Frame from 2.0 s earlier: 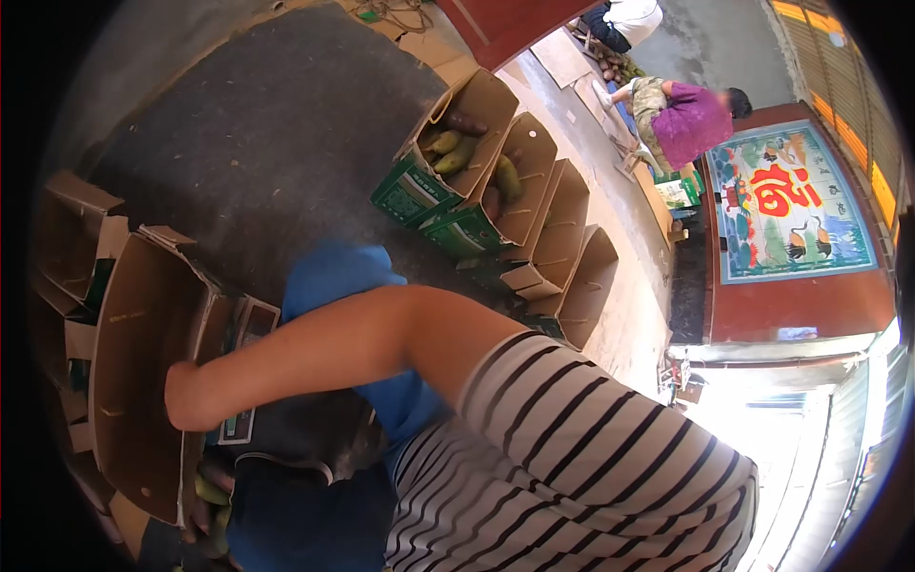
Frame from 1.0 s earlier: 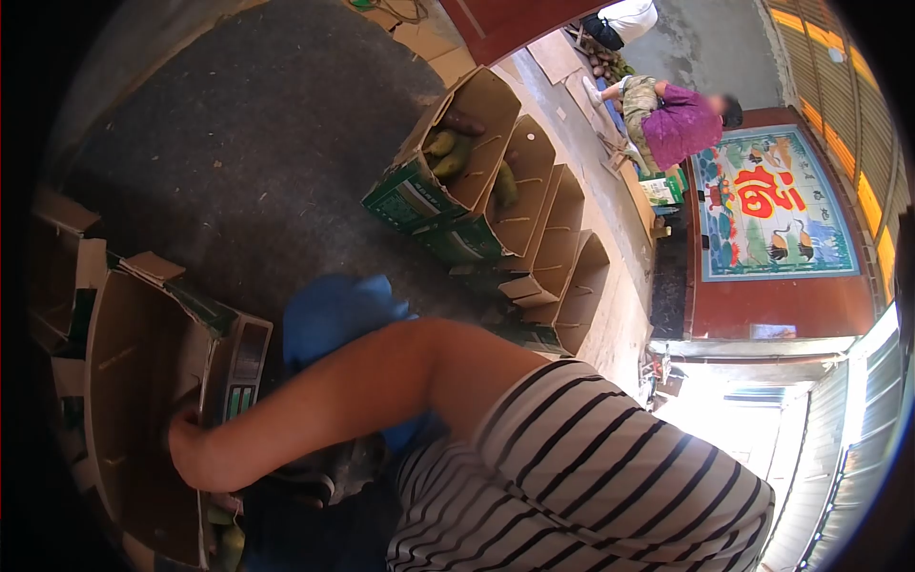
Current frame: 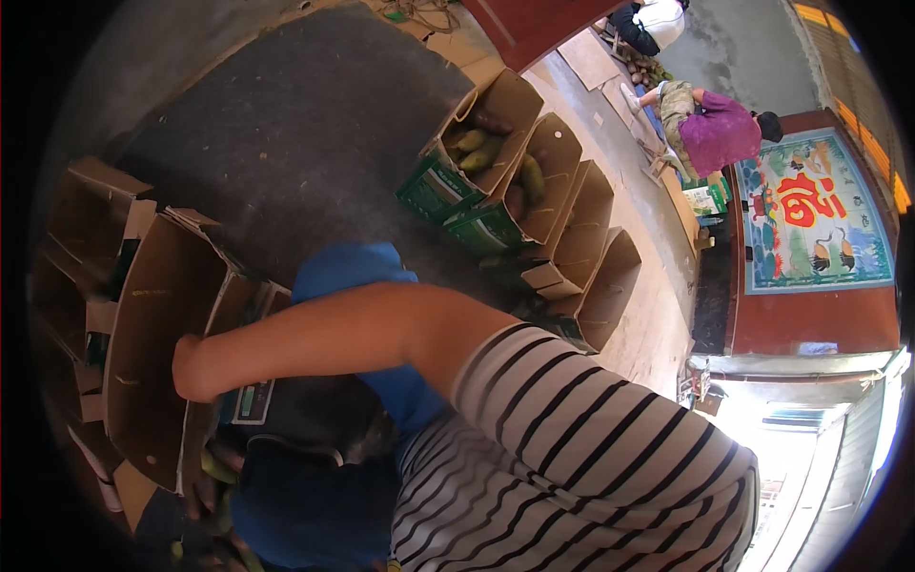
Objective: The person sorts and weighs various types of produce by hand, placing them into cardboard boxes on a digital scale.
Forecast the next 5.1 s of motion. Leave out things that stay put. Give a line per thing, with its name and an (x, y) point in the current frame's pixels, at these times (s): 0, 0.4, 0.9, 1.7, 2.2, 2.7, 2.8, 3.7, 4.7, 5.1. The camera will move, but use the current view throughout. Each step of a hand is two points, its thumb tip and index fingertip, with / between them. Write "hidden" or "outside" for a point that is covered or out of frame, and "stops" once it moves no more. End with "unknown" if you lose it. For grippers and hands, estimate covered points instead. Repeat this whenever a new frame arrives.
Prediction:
green and white cardboard box: (172, 347) (163, 355) (182, 437) (180, 435) (174, 436) (174, 436) (173, 438) (166, 433) (164, 418) (161, 403)
large green radish: hidden hidden (337, 519) (336, 514) (340, 520) (338, 517) (338, 518) (255, 515) (255, 515) (252, 508)
left hand: (275, 467)/(278, 465) (317, 525)/(318, 519) (343, 527)/(351, 520) (345, 525)/(356, 520) (344, 527)/(351, 520) (344, 528)/(351, 520) (343, 530)/(350, 521) (356, 504)/(350, 507) (344, 502)/(334, 507) (277, 532)/(258, 540)
right hand: (211, 390)/(206, 387) (204, 390)/(205, 385) (205, 425)/(196, 412) (203, 428)/(200, 414) (202, 434)/(197, 413) (203, 433)/(198, 412) (203, 435)/(198, 414) (203, 430)/(196, 406) (209, 412)/(200, 398) (207, 402)/(198, 388)

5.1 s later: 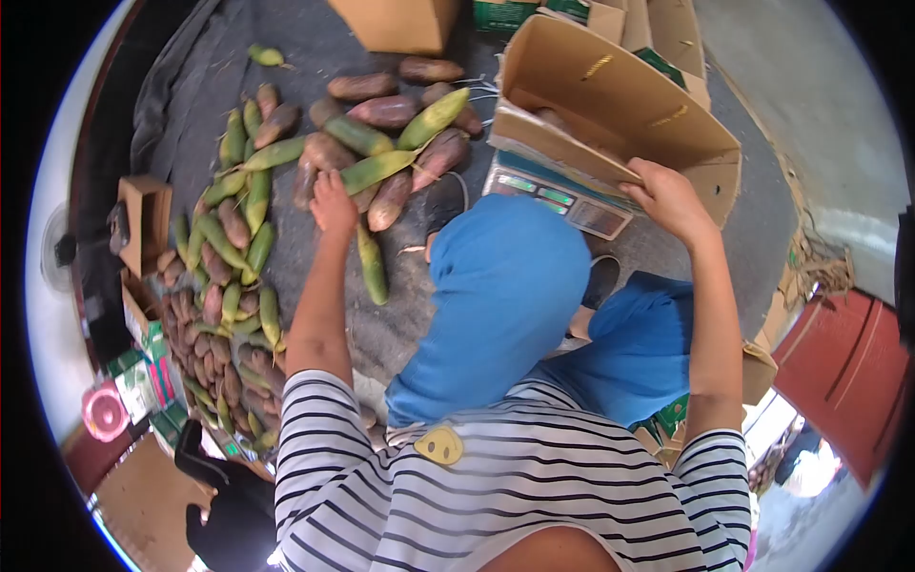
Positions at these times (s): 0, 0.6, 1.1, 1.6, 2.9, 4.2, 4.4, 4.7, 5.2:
green and white cardboard box: (612, 122) (604, 121) (631, 141) (613, 121) (624, 130) (647, 149) (641, 144) (618, 134) (630, 136)
large green radish: (372, 170) (382, 207) (541, 70) (628, 141) (601, 136) stops
left hand: (348, 201)/(333, 174) (398, 232)/(386, 237) (475, 175)/(431, 112) (611, 158)/(598, 121) (414, 222)/(409, 227) (631, 138)/(615, 114) (615, 133)/(599, 105) (584, 114)/(574, 96) (589, 125)/(591, 100)
right hand: (627, 188)/(637, 178) (625, 187)/(635, 180) (620, 192)/(625, 177) (630, 190)/(630, 174) (608, 179)/(603, 172) (606, 209)/(602, 189) (604, 205)/(599, 188) (581, 184)/(577, 170) (601, 191)/(600, 168)

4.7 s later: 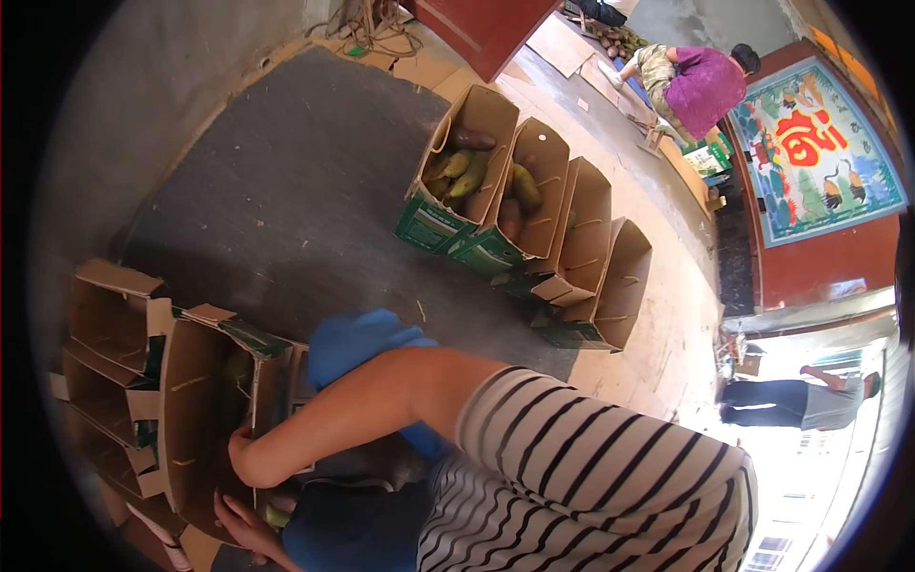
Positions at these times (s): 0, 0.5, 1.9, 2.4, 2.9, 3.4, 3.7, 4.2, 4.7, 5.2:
green and white cardboard box: (222, 422) (219, 425) (216, 438) (216, 438) (214, 443) (214, 438) (212, 436) (215, 442) (220, 447) (218, 449)
reddish-brown radish: hidden hidden hidden (336, 539) (333, 521) (349, 521) (290, 547) (249, 410) stops
left hand: (224, 498)/(214, 492) (230, 501)/(212, 494) outside (360, 542)/(354, 548) (349, 520)/(342, 538) (347, 533)/(351, 522) outside (321, 550)/(309, 556) (373, 563)/outside (362, 555)/outside

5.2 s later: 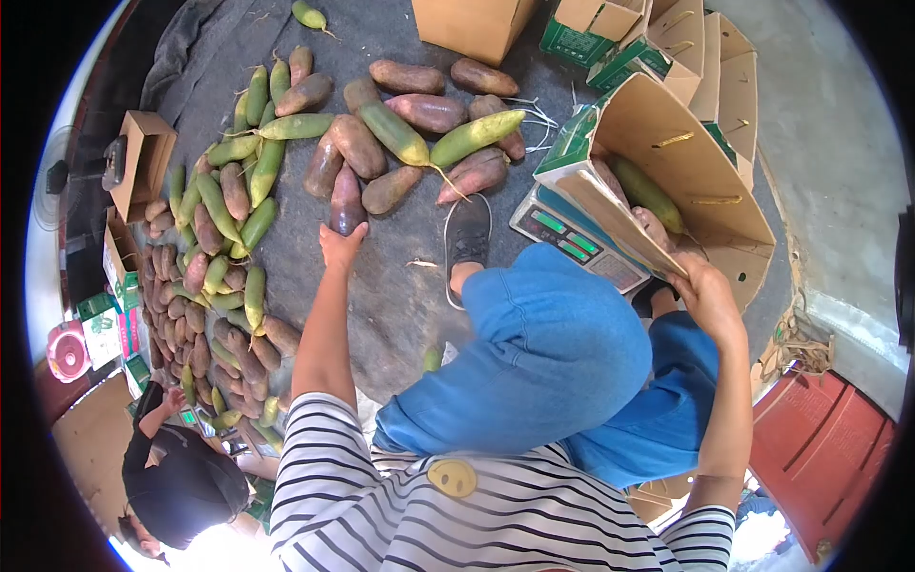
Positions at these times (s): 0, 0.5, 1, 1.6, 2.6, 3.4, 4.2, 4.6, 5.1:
green and white cardboard box: (658, 186) (678, 195) (680, 203) (677, 193) (669, 193) (680, 200) (679, 206) (675, 193) (646, 191)
purple tapered radish: (346, 202) (354, 226) (399, 245) (671, 212) stops
yellow-green radish: (476, 137) (476, 137) (476, 137) (476, 137) (477, 137) (409, 179) (641, 206) stops
brown radish: (392, 189) (392, 189) (392, 189) (392, 189) (392, 189) (392, 189) (392, 189) (407, 201) (426, 195)
left hand: (365, 228)/(321, 222) (372, 241)/(358, 249) (400, 283)/(402, 262) (533, 215)/(516, 171) (498, 144)/(493, 103) (401, 186)/(373, 173) (464, 213)/(454, 201) (406, 234)/(378, 208) (440, 221)/(407, 208)

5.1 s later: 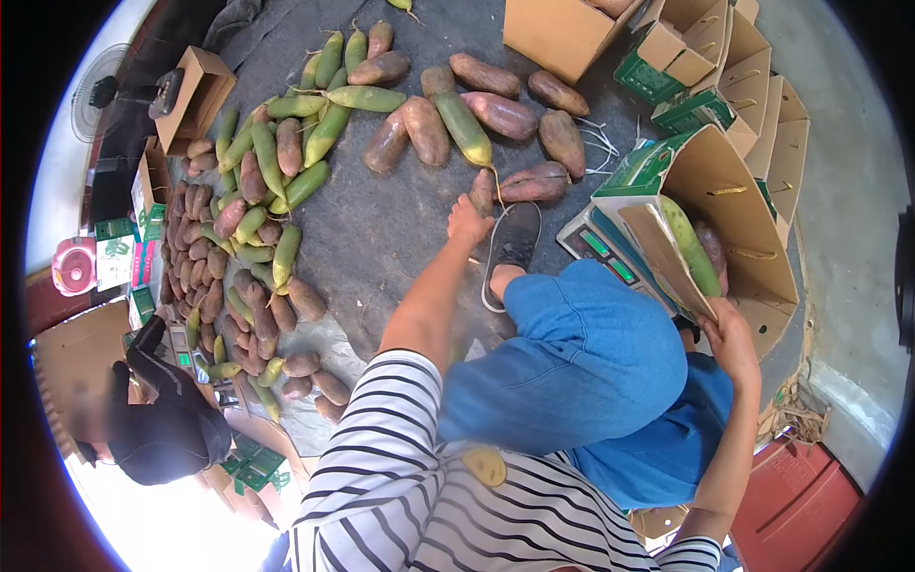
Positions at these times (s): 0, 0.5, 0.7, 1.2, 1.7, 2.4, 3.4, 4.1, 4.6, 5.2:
green and white cardboard box: (698, 232) (705, 234) (709, 235) (721, 243) (727, 250) (716, 245) (716, 245) (716, 245) (722, 257) (726, 249)
brown radish: (482, 193) (483, 221) (595, 136) (743, 251) (743, 251) (738, 256) (733, 248) stops
left hand: (493, 220)/(463, 201) (492, 230)/(481, 220) (615, 223)/(577, 134) (667, 248)/(670, 193) (480, 303)/(476, 275) (488, 279)/(494, 263) (839, 382)/(871, 321) (724, 205)/(731, 157) (717, 208)/(724, 168) (690, 306)/(707, 287)
right hand: (704, 322)/(704, 304) (705, 323)/(704, 307) (704, 323)/(704, 307) (702, 328)/(702, 310) (703, 331)/(711, 312) (748, 287)/(743, 286) (754, 281)/(748, 274) (789, 341)/(795, 319) (772, 408)/(781, 387) (784, 287)/(787, 277)

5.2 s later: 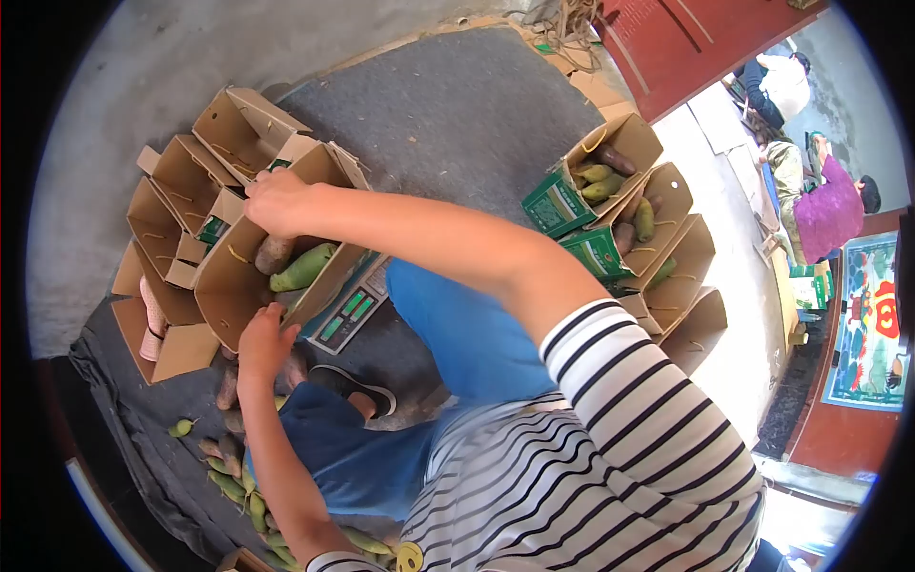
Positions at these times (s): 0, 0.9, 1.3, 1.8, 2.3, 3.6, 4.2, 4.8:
green and white cardboard box: (283, 250) (289, 257) (353, 203) (533, 121) (554, 119) stops
green and white cardboard box: (254, 136) (254, 136) (254, 136) (254, 136) (254, 136) (405, 134) (341, 141) (294, 250)
left hand: (293, 330)/(280, 312) (317, 305)/(310, 298) (349, 247)/(349, 243) (419, 134)/(422, 110) (355, 309)/(344, 284) (364, 326)/(348, 305) (363, 314)/(349, 301) (353, 351)/(332, 331)
right hand: (267, 222)/(264, 213) (273, 229)/(271, 217) (364, 144)/(373, 131) (571, 116)/(580, 121) (540, 89)/(539, 81) (442, 165)/(446, 147) (385, 179)/(373, 169) (324, 264)/(316, 258)

